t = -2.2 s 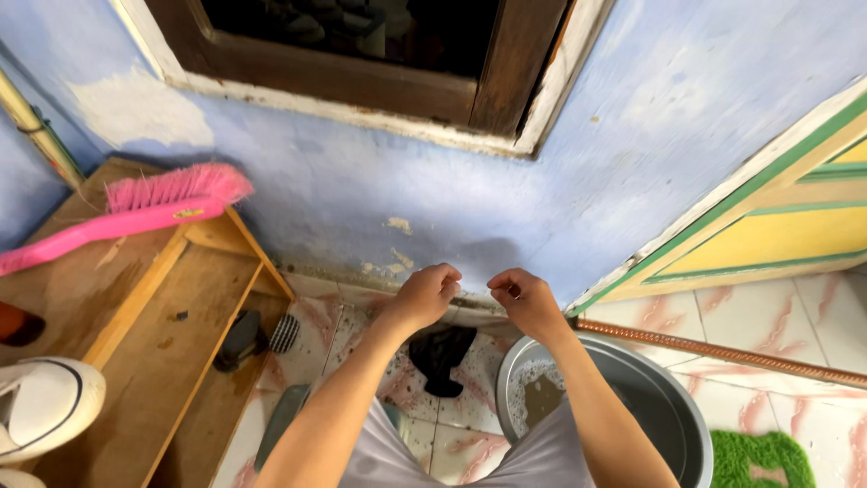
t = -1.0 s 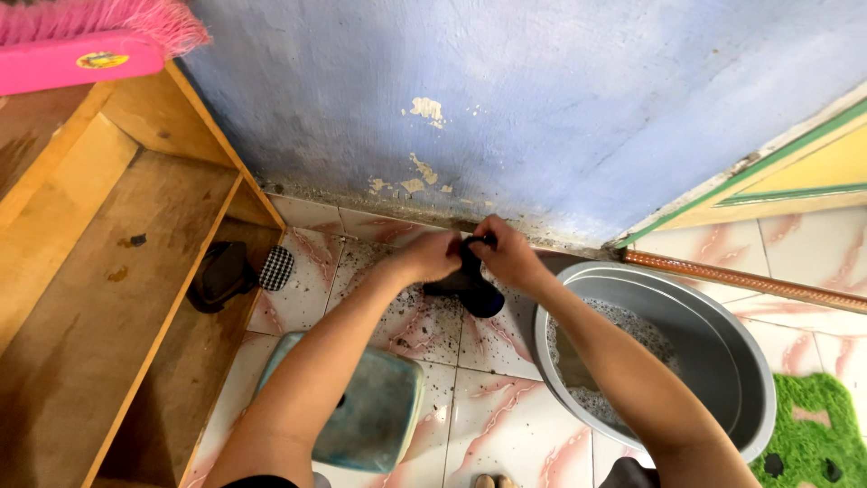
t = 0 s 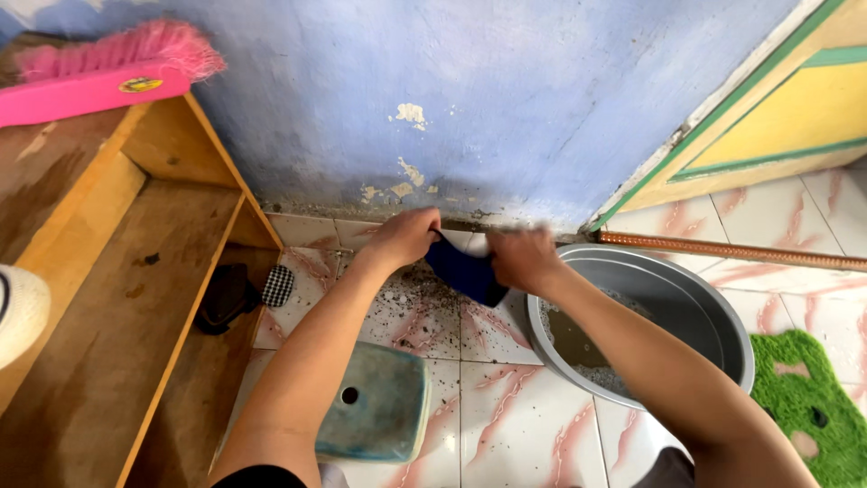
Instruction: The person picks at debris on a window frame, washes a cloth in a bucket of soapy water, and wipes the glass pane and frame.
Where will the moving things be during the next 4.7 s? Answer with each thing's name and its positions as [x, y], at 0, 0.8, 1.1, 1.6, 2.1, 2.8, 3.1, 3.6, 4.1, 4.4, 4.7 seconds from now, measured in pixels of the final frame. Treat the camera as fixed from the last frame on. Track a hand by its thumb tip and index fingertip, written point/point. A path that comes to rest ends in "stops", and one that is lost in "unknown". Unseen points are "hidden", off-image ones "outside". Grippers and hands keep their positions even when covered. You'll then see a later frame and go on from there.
blue cleaning cloth: [466, 271] [617, 256] [646, 279] [563, 308] [573, 314] [574, 315] [568, 328] [554, 334] [554, 323] [559, 324] [551, 328]
left hand: [439, 235]/[434, 236] [617, 216]/[586, 212] [611, 259]/[612, 251] [540, 346]/[542, 331] [563, 324]/[551, 306] [570, 289]/[549, 280] [567, 278]/[560, 285] [563, 279]/[558, 291] [543, 306]/[529, 300] [545, 301]/[527, 286] [527, 300]/[524, 285]
right hand: [490, 261]/[498, 255] [679, 240]/[668, 230] [684, 286]/[682, 280] [585, 368]/[577, 354] [584, 370]/[572, 371] [586, 292]/[581, 288] [569, 291]/[563, 295] [566, 290]/[560, 299] [563, 317]/[566, 304] [568, 318]/[572, 306] [578, 326]/[565, 316]

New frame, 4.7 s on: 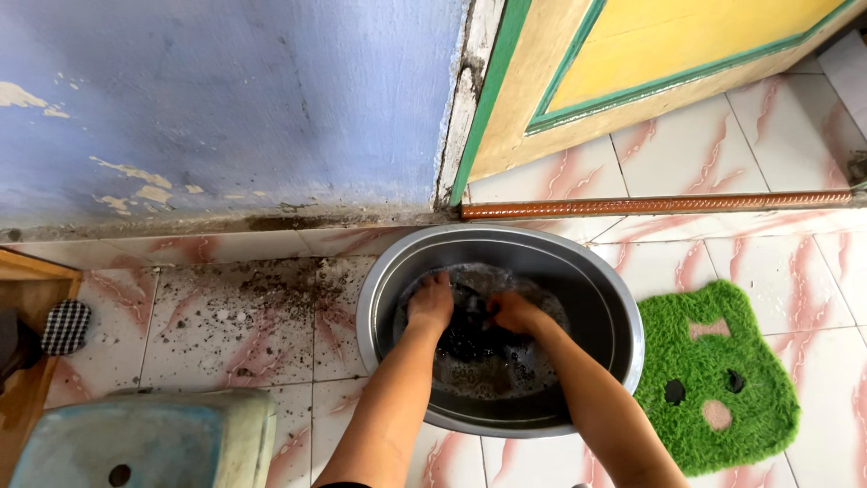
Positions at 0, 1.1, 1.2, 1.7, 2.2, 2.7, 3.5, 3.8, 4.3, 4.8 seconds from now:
blue cleaning cloth: [470, 323] [488, 290] [494, 281] [485, 305] [474, 292] [477, 308] [494, 302] [508, 276] [526, 284] [495, 313]
left hand: [439, 295]/[437, 278] [459, 256]/[444, 256] [466, 247]/[451, 247] [455, 309]/[452, 298] [450, 317]/[448, 310] [444, 337]/[434, 310] [522, 251]/[514, 242] [526, 309]/[522, 278] [531, 298]/[533, 264] [461, 307]/[497, 275]
right hand: [503, 314]/[491, 303] [544, 267]/[538, 260] [559, 258]/[553, 250] [511, 320]/[510, 306] [501, 325]/[500, 299] [511, 333]/[515, 315] [514, 263]/[522, 255] [523, 268]/[517, 241] [491, 321]/[507, 275] [491, 332]/[487, 326]

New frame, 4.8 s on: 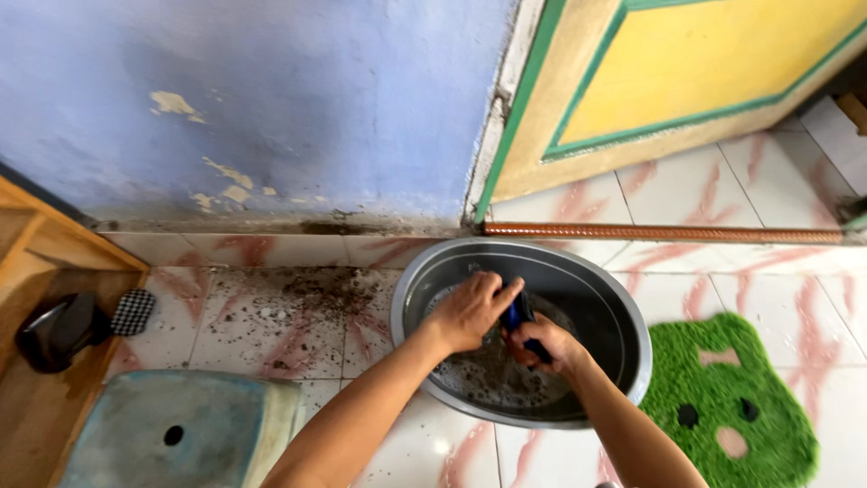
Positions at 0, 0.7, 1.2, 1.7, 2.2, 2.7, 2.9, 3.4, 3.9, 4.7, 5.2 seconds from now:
blue cleaning cloth: [518, 320] [510, 319] [501, 334] [493, 314] [521, 304] [508, 301] [508, 299] [501, 304] [512, 281] hidden hidden
left hand: [485, 314]/[519, 283] [514, 310]/[511, 308] [497, 315]/[491, 314] [483, 320]/[477, 313] [507, 297]/[524, 280] [493, 293]/[490, 296] [493, 305]/[490, 308] [498, 319]/[489, 284] [499, 259]/[490, 261] unknown
right hand: [514, 337]/[510, 333] [491, 340]/[498, 313] [481, 354]/[489, 346] [490, 320]/[508, 317] [502, 327]/[505, 324] [508, 303]/[518, 301] [514, 294]/[523, 294] [504, 310]/[523, 301] [528, 328]/[548, 302] unknown

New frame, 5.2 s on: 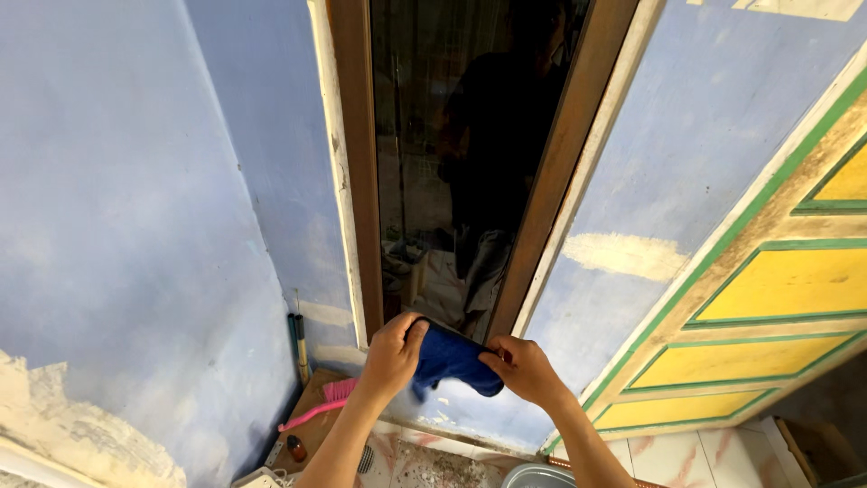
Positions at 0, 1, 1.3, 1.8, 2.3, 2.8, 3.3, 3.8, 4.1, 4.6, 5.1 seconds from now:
blue cleaning cloth: [451, 361] [412, 269] [406, 268] [417, 273] [461, 219] [497, 195] [539, 35] outside [437, 92] outside outside
left hand: [426, 322]/[425, 321] [371, 262]/[382, 281] [358, 233]/[359, 260] [377, 271]/[359, 266] [455, 204]/[459, 209] [428, 170]/[453, 180] [403, 53]/outside [393, 49]/outside [388, 51]/outside [352, 16]/outside outside/[365, 1]
right hand: [482, 357]/[487, 356] [445, 265]/[452, 267] [468, 240]/[458, 246] [472, 271]/[470, 258] [474, 232]/[466, 230] [523, 200]/[505, 191] [491, 79]/[530, 15] outside [427, 157]/[414, 82] outside [407, 49]/outside

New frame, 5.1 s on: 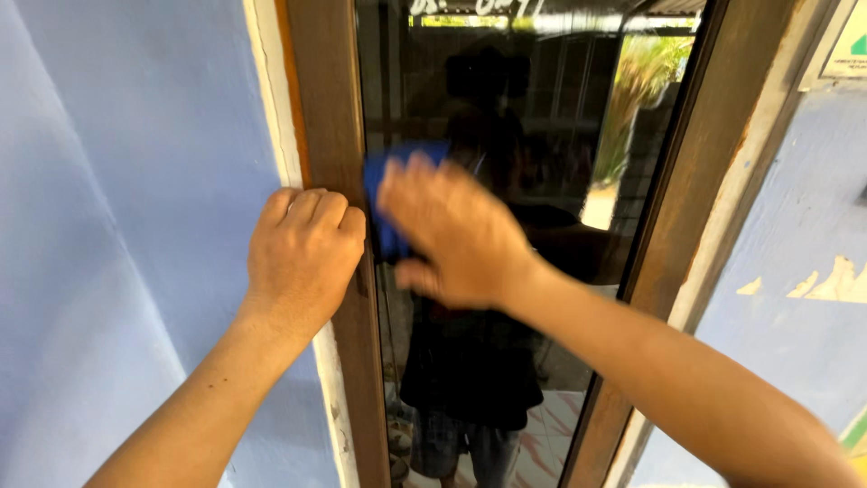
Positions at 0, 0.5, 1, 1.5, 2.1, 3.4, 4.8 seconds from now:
blue cleaning cloth: [404, 192] [490, 28] [579, 124] [411, 77] [618, 41] [445, 197] [404, 347]
left hand: [334, 227]/[340, 235] [331, 205]/[343, 153] [334, 193]/[344, 154] [333, 197]/[344, 158] [325, 188]/[336, 155] [334, 203]/[341, 153] [360, 316]/[346, 245]
right hand: [396, 277]/[388, 189] [430, 145]/[475, 27] [514, 209]/[576, 106] [372, 171]/[407, 60] [518, 81]/outside [440, 272]/[431, 189] [419, 409]/[395, 349]

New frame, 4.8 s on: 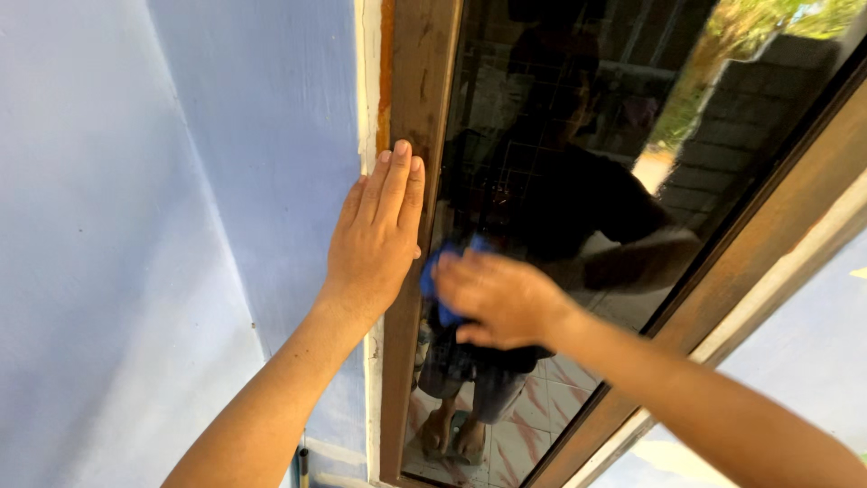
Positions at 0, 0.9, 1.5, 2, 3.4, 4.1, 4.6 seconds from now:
blue cleaning cloth: [452, 277] [450, 298] [468, 384] [612, 63] outside [489, 348] [675, 77]
left hand: [417, 237]/[416, 157] [407, 236]/[410, 160] [405, 233]/[407, 159] [417, 237]/[416, 158] [436, 112]/[428, 26] [428, 139]/[421, 63] [413, 200]/[405, 122]
right hand: [460, 338]/[442, 278] [455, 358]/[436, 303] [469, 435]/[447, 391] [552, 147]/[585, 55] outside [489, 406]/[462, 344] [573, 169]/[667, 76]

